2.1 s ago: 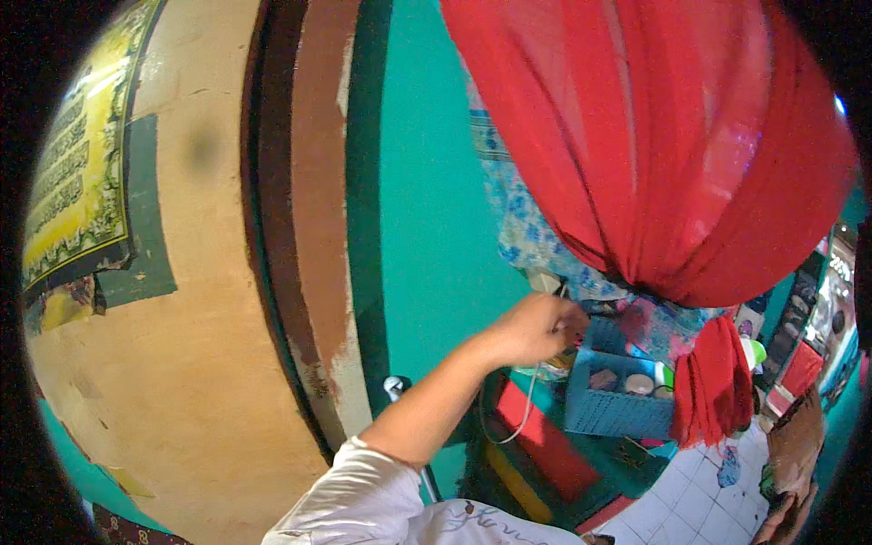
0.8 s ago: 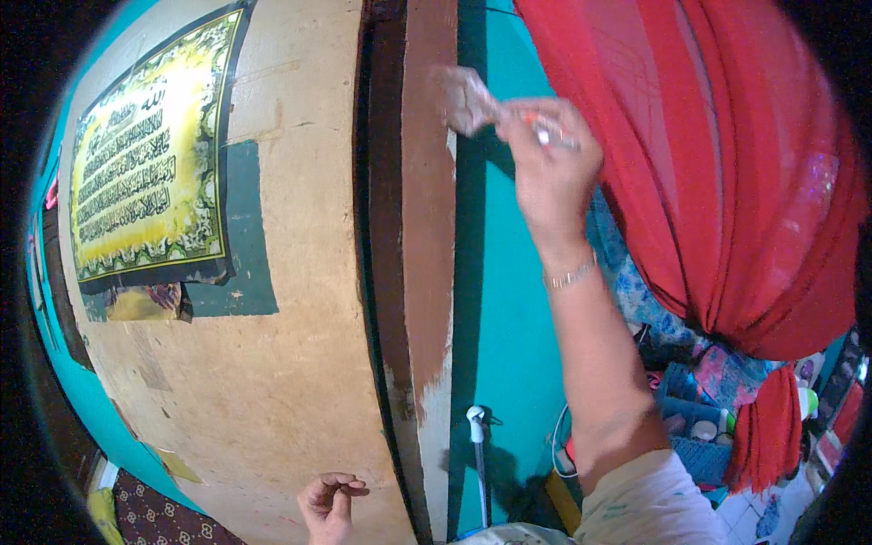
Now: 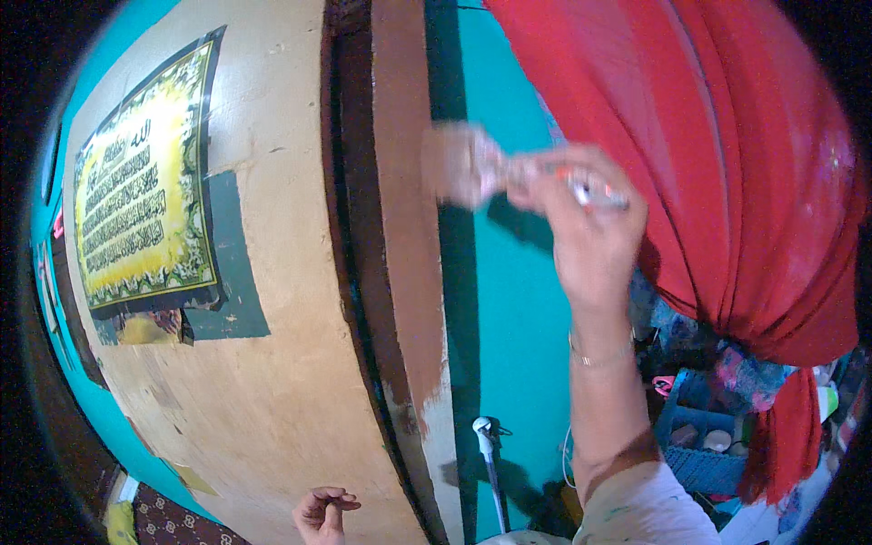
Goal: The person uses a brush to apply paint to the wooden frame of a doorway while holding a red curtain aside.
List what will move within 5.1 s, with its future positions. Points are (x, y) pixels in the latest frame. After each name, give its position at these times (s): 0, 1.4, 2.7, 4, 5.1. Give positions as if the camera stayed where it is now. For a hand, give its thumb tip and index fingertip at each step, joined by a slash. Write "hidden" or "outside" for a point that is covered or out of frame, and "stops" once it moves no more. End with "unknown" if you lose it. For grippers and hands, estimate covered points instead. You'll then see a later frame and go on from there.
paintbrush with orange handle: (504, 172) (520, 56) (505, 35) (532, 276) (537, 214)
left hand: (335, 504)/(341, 496) (311, 509)/(309, 497) (319, 521)/(314, 511) (343, 522)/(346, 510) (356, 523)/(359, 514)
right hand: (537, 174)/(539, 174) (527, 59)/(530, 56) (524, 23)/(514, 25) (560, 285)/(557, 286) (556, 242)/(558, 237)

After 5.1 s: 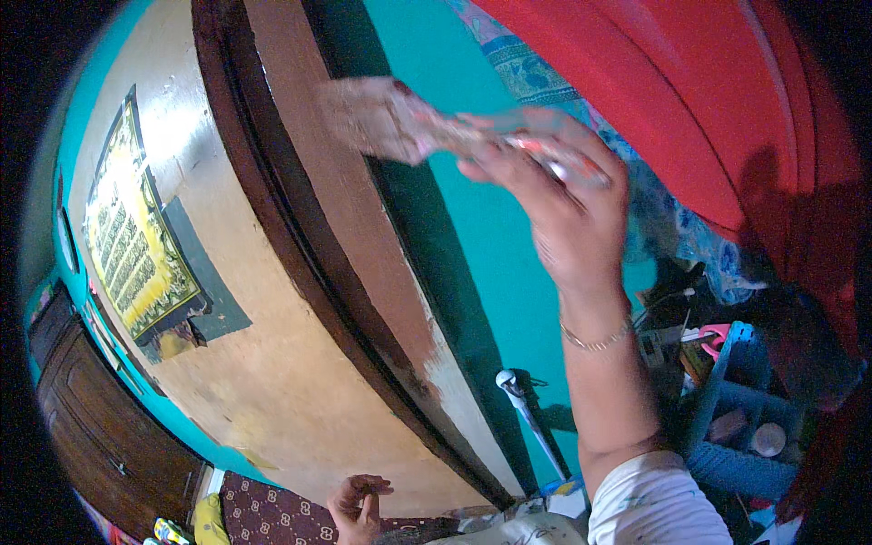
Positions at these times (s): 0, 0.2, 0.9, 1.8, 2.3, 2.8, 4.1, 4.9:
paintbrush with orange handle: (436, 132) (434, 268) (468, 280) (460, 323) (461, 332) (472, 357) (451, 436) (400, 393)
left hand: (371, 492)/(373, 483) (363, 496)/(366, 488) (360, 491)/(363, 483) (377, 485)/(386, 479) (376, 482)/(386, 476) (372, 477)/(381, 472) (358, 482)/(367, 478) (353, 488)/(360, 484)
right hand: (480, 161)/(481, 153) (454, 269)/(459, 267) (503, 253)/(502, 255) (482, 347)/(484, 335) (485, 358)/(488, 351) (497, 383)/(498, 371) (458, 479)/(454, 467) (407, 431)/(404, 420)

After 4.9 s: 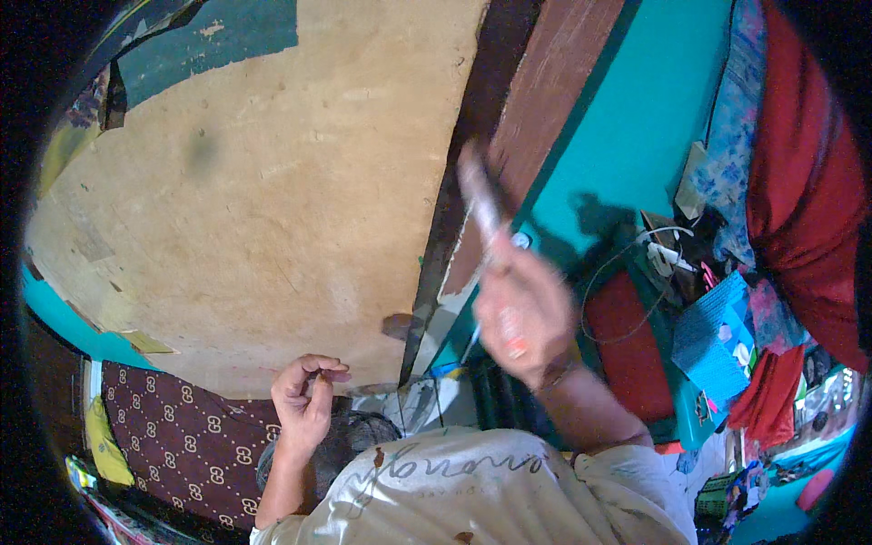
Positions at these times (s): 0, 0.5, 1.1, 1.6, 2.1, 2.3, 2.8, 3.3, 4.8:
paintbrush with orange handle: (490, 229) (459, 294) (453, 307) (456, 311) (592, 131) (475, 282) (557, 151) (440, 303) (505, 234)
right hand: (490, 284)/(488, 268) (471, 315)/(469, 308) (452, 343)/(449, 334) (466, 341)/(463, 330) (576, 169)/(591, 160) (472, 315)/(479, 302) (528, 205)/(541, 194) (445, 312)/(453, 310) (505, 294)/(497, 269)

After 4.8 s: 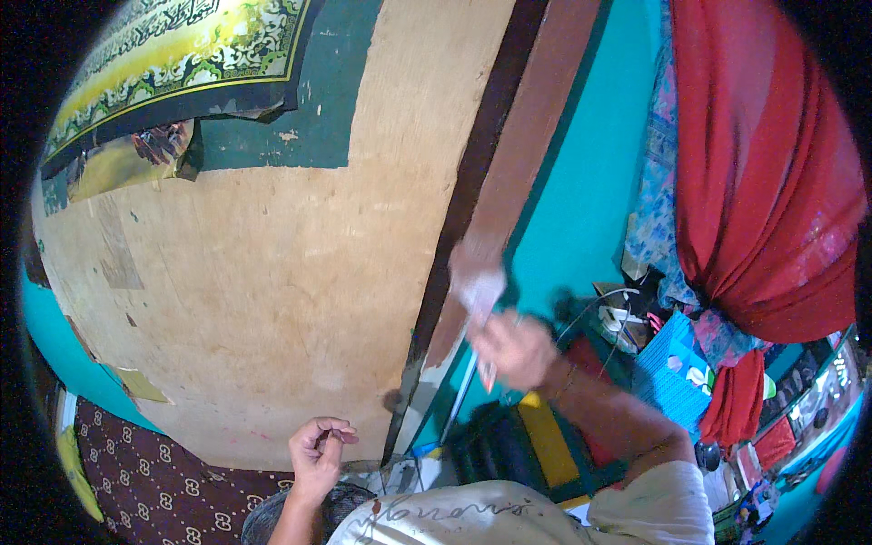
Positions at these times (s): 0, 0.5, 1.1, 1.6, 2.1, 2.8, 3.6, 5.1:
paintbrush with orange handle: (480, 307) (526, 197) (468, 354) (602, 124) (447, 392) (464, 363) (502, 359) (623, 490)
mop with white handle and blue head: (465, 384) (465, 384) (465, 384) (465, 384) (465, 384) (465, 384) (465, 384) (508, 369)
left hand: (336, 431)/(346, 430) (364, 426)/(375, 426) (361, 421)/(371, 420) (372, 433)/(384, 430) (370, 457)/(379, 452) (361, 433)/(371, 426) (401, 415)/(412, 407) (508, 369)/(503, 366)
right hand: (481, 354)/(474, 333) (535, 239)/(524, 219) (481, 389)/(485, 378) (588, 171)/(587, 156) (470, 414)/(465, 407) (487, 390)/(481, 385) (506, 397)/(505, 383) (637, 501)/(639, 495)

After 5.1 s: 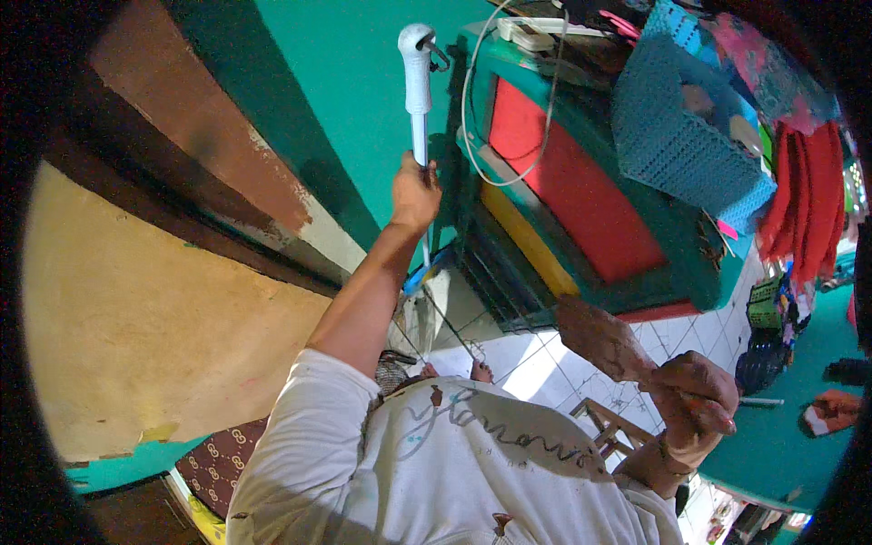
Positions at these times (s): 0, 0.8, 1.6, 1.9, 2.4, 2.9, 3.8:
paintbrush with orange handle: (638, 368) (634, 365) (608, 348) (631, 386) (738, 456) (710, 516) (657, 516)
mop with white handle and blue head: (421, 170) (459, 194) (460, 204) stops
left hand: (428, 167)/(420, 166) (463, 173)/(456, 168) (431, 295)/(427, 262) (391, 335)/(398, 312) (386, 351)/(391, 333) (386, 354)/(390, 334) (384, 352)/(383, 335)
right hand: (661, 394)/(664, 381) (652, 393)/(657, 373) (635, 375)/(642, 364) (655, 403)/(670, 384) (759, 448)/(751, 456) (731, 506)/(717, 526) (685, 513)/(673, 525)

